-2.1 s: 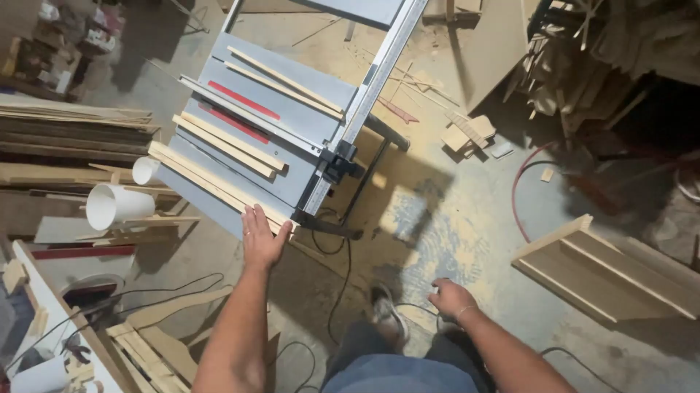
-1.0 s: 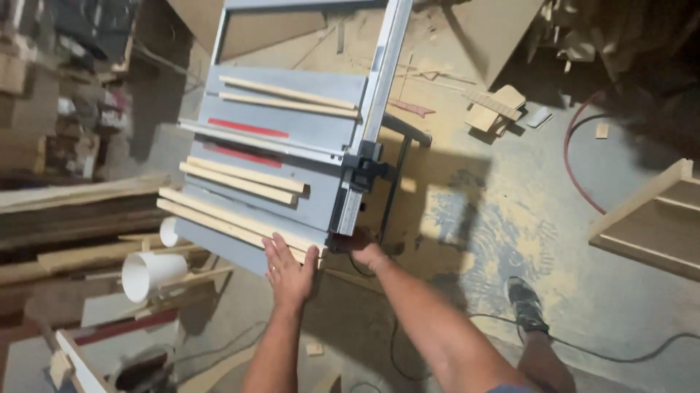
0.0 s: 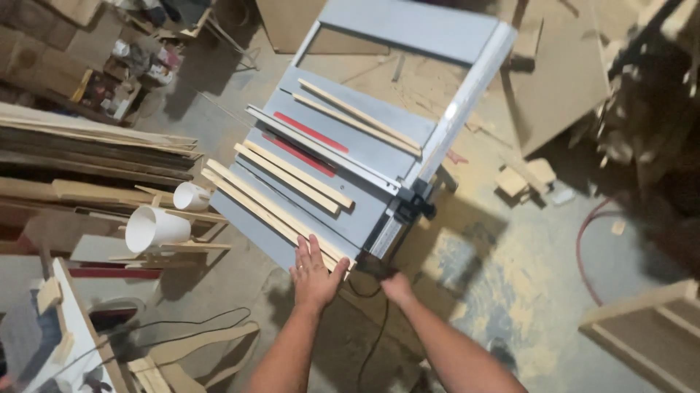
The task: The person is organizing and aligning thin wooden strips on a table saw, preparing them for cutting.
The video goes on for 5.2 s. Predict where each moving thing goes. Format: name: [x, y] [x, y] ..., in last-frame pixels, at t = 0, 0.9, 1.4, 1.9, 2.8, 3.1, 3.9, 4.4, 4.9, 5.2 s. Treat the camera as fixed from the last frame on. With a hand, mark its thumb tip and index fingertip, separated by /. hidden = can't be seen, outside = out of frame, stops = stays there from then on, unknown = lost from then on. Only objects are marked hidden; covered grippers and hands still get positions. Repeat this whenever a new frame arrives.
short pale wooden strip: [297, 174] [277, 179] [328, 216] [383, 208] [381, 194] [373, 187] [350, 183] [341, 180] [344, 178] [339, 175]
left hand: [347, 259]/[312, 237] [343, 260]/[311, 238] [343, 239]/[315, 219] [372, 206]/[342, 182] [375, 196]/[341, 173] [370, 193]/[336, 170] [358, 189]/[326, 168] [354, 188]/[323, 166] [355, 186]/[331, 168] [351, 186]/[331, 169]
right hand: [383, 278]/[386, 281] [332, 214]/[339, 219] [396, 258]/[399, 239] [470, 274]/[475, 263] [480, 241]/[456, 231] [467, 240]/[444, 226] [431, 236]/[402, 219] [416, 231]/[388, 217] [412, 222]/[390, 212] [408, 220]/[388, 210]

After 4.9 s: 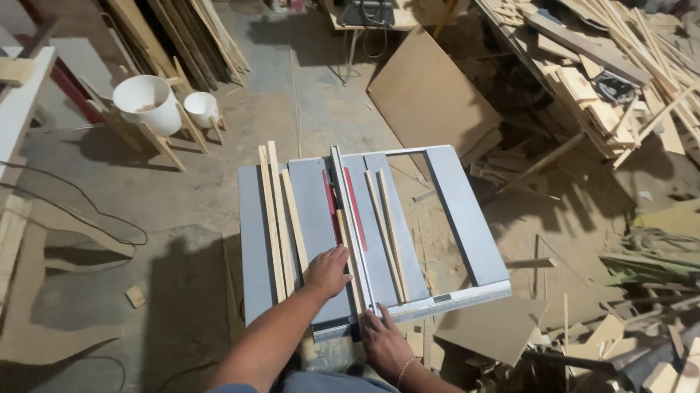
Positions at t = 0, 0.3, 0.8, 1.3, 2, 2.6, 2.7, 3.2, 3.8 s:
short pale wooden strip: [351, 269] [350, 264] [350, 262] [347, 256] [344, 247] [344, 238] [344, 237] [343, 231] [343, 223]
left hand: [350, 277]/[347, 248] [349, 276]/[347, 250] [352, 282]/[349, 254] [352, 283]/[348, 253] [351, 284]/[348, 254] [349, 290]/[349, 259] [347, 291]/[349, 259] [337, 305]/[352, 266] [336, 297]/[350, 259]
right hand: [366, 347]/[358, 324] [364, 343]/[357, 320] [364, 340]/[358, 323] [358, 334]/[356, 316] [357, 325]/[353, 302] [353, 308]/[350, 288] [352, 306]/[350, 286] [350, 303]/[344, 276] [349, 295]/[345, 267]

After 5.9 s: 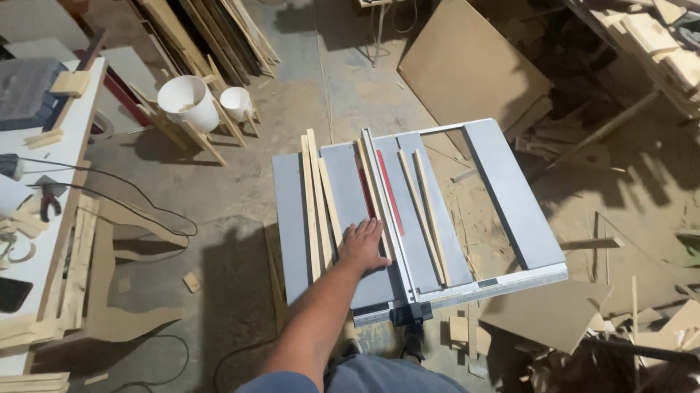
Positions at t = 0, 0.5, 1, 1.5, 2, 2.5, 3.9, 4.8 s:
short pale wooden strip: [374, 199] [376, 199] [377, 193] [379, 200] [373, 191] [372, 187] [371, 181] [370, 173]
left hand: [393, 263]/[380, 223] [394, 263]/[384, 220] [388, 254]/[383, 218] [369, 257]/[369, 259] [363, 255]/[370, 232] [379, 256]/[378, 247] [382, 241]/[381, 228] [381, 230]/[378, 229]

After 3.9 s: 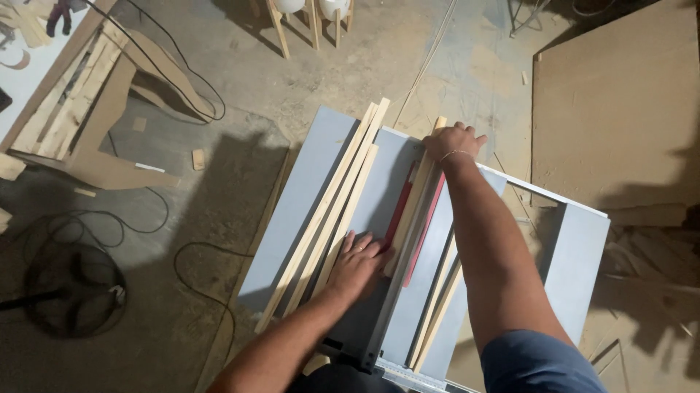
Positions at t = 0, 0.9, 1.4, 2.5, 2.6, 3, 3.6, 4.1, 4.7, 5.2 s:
short pale wooden strip: [413, 196] [418, 189] [421, 182] [425, 173] [425, 172] [427, 167] [430, 158] [436, 143] [465, 98] [406, 249]
left hand: [380, 270]/[388, 255] [385, 261]/[384, 256] [384, 259]/[397, 245] [394, 252]/[392, 240] [393, 251]/[390, 240] [391, 245]/[390, 237] [385, 243]/[386, 241] [388, 233]/[392, 231] [398, 184]/[411, 177] [387, 204]/[413, 201]
right hand: [426, 139]/[445, 137] [425, 140]/[444, 139] [429, 134]/[445, 134] [432, 127]/[449, 128] [432, 127]/[448, 127] [435, 125]/[450, 124] [449, 117]/[447, 121] [454, 100]/[454, 105] [503, 23]/[514, 41] [410, 321]/[429, 301]

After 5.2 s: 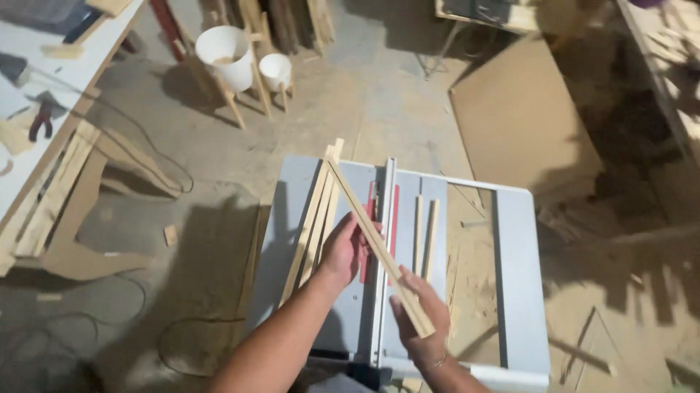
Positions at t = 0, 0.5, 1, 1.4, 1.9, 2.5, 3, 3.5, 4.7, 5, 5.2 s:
short pale wooden strip: [377, 245] [337, 335] [287, 370] [290, 365] [333, 338] [396, 311] [392, 315] stops
short pale wooden strip: [326, 235] [326, 235] [326, 235] [326, 235] [326, 235] [330, 245] [332, 277] [344, 352] [366, 355] [365, 343] [365, 340]
left hand: [355, 213]/[374, 209] [330, 263]/[345, 258] [305, 278]/[322, 291] [309, 274]/[328, 290] [337, 290]/[336, 266] [324, 307]/[318, 296] [324, 330]/[330, 332] [344, 337]/[350, 297] [369, 346]/[373, 297] [368, 339]/[371, 295] [367, 336]/[371, 298]
right hand: [393, 298]/[404, 278] outside outside outside outside/[350, 387] [388, 366]/[393, 368] [323, 355]/[341, 323] outside outside outside outside

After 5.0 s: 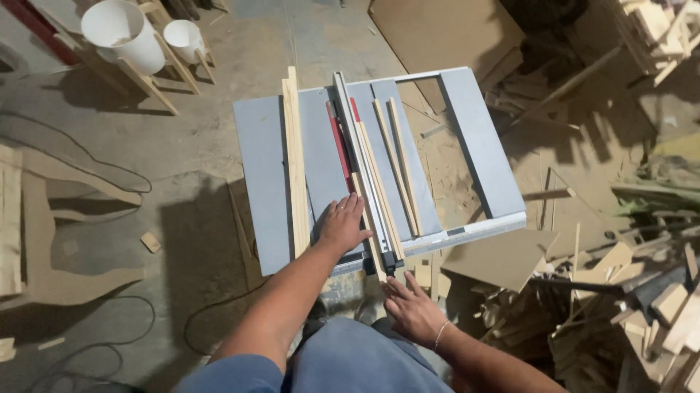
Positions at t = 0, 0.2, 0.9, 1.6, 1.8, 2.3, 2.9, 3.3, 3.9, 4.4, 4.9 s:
short pale wooden strip: [371, 233] [372, 231] [384, 229] [379, 222] [376, 221] [374, 215] [372, 211] [374, 209] [379, 210] [376, 202] [372, 196]
left hand: [372, 233]/[362, 197] [370, 230]/[362, 199] [365, 219]/[358, 193] [362, 215]/[357, 188] [361, 213]/[355, 187] [360, 209]/[354, 184] [359, 208]/[354, 182] [364, 212]/[359, 186] [367, 218]/[361, 191] [365, 213]/[360, 187] [363, 210]/[360, 191]
right hand: [390, 323]/[388, 305] [391, 316]/[389, 301] [383, 304]/[386, 288] [381, 301]/[376, 276] [382, 300]/[373, 274] [381, 291]/[374, 271] [384, 284]/[369, 263] [378, 274]/[370, 262] [376, 274]/[365, 258] [381, 267]/[375, 260] [380, 262]/[371, 254]

